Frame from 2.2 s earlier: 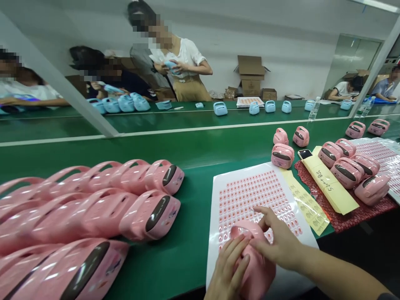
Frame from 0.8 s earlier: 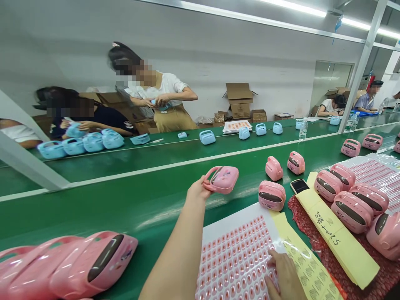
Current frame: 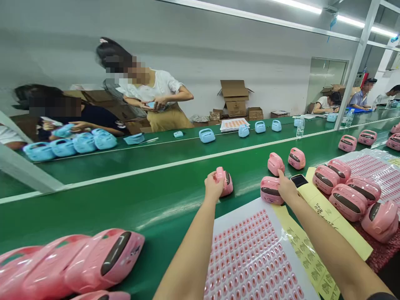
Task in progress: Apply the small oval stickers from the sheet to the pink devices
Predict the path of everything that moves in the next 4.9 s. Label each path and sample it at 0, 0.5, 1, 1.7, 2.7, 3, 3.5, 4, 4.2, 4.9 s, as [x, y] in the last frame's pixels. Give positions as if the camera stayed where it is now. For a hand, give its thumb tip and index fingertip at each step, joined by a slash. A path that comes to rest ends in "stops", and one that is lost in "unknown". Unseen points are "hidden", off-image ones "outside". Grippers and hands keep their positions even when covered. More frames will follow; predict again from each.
pink toy device with handle: [224, 182] [219, 214] stops
pink toy device with handle: [272, 190] [242, 282] outside outside outside outside outside outside outside outside
left hand: [221, 171]/[217, 168] outside/[238, 267] outside outside outside outside outside outside outside outside
right hand: [279, 182]/[277, 167] [257, 243]/[259, 214] [294, 244]/[295, 245] [295, 218]/[296, 214] [293, 217]/[293, 213] [285, 232]/[289, 239] outside outside outside outside

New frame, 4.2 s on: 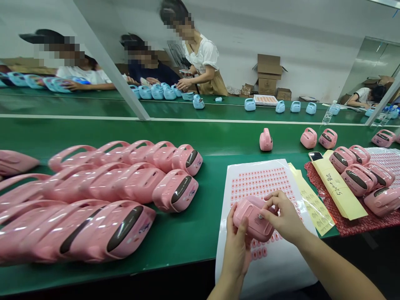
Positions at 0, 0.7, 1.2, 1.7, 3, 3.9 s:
pink toy device with handle: [254, 218] [230, 221] [240, 227] [247, 226] [215, 230] [258, 253]
left hand: [243, 213]/[236, 202] [213, 219]/[220, 207] [215, 231]/[236, 213] [227, 231]/[244, 211] [186, 247]/[197, 222] [259, 284]/[247, 228]
right hand: [260, 212]/[261, 215] [270, 257]/[258, 242] [272, 216]/[281, 200] [263, 219]/[275, 203] [265, 257]/[261, 238] [266, 246]/[258, 210]

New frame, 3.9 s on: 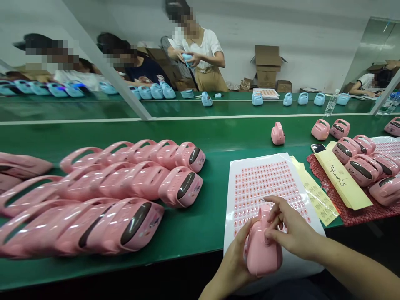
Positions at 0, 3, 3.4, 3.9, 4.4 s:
pink toy device with handle: [262, 243] [272, 129] stops
pink toy device with handle: [181, 187] [252, 221] [247, 215] [253, 208] [264, 202]
right hand: [269, 236]/[261, 202] [255, 204]/[257, 190] [307, 178]/[308, 181] [308, 176]/[310, 181] [269, 198]/[273, 200]

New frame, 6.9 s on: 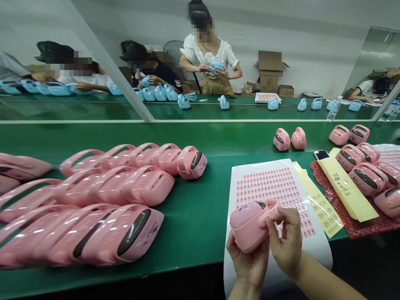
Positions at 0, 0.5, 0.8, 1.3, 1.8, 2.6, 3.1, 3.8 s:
pink toy device with handle: [252, 225] [255, 229] [206, 235] [230, 232] [268, 245] [267, 242] [267, 244] [261, 244]
left hand: [238, 233]/[251, 203] [236, 235]/[251, 215] [185, 246]/[203, 212] [232, 254]/[199, 219] [261, 275]/[254, 229] [262, 271]/[253, 225] [260, 264]/[258, 222] [256, 279]/[243, 219]
right hand: [273, 222]/[276, 212] [271, 216]/[278, 192] [265, 254]/[261, 231] [269, 237]/[272, 214] [272, 236]/[260, 207] [269, 233]/[263, 205] [271, 232]/[260, 203] [263, 217]/[261, 210]

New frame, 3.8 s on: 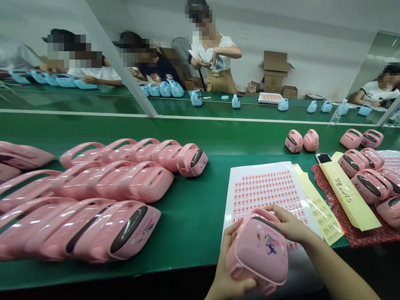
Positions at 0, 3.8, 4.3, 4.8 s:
pink toy device with handle: [258, 250] [284, 140] stops
pink toy device with handle: [127, 230] hidden hidden [244, 224]
right hand: [262, 220]/[259, 213] [321, 195]/[321, 198] stops

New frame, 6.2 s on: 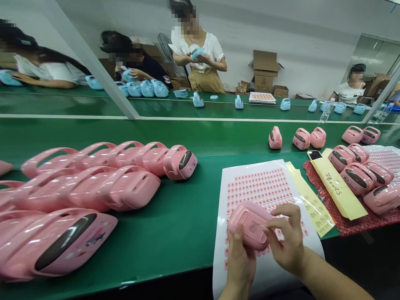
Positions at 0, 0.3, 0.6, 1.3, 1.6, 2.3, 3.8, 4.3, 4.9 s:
pink toy device with handle: [251, 225] [221, 230] [191, 245] [185, 257] [190, 256] [234, 236] [239, 239] stops
left hand: [239, 219]/[240, 207] [213, 224]/[212, 212] [174, 239]/[184, 223] [147, 269]/[166, 244] [156, 264]/[169, 242] [214, 243]/[230, 215] [220, 244]/[233, 221] [222, 243]/[237, 215] [223, 243]/[241, 216]
right hand: [271, 224]/[266, 225] [275, 237]/[270, 222] [250, 277]/[234, 261] [248, 262]/[250, 233] [251, 264]/[239, 250] [253, 226]/[268, 205] [256, 230]/[265, 208] [255, 231]/[265, 209] [257, 229]/[262, 213]

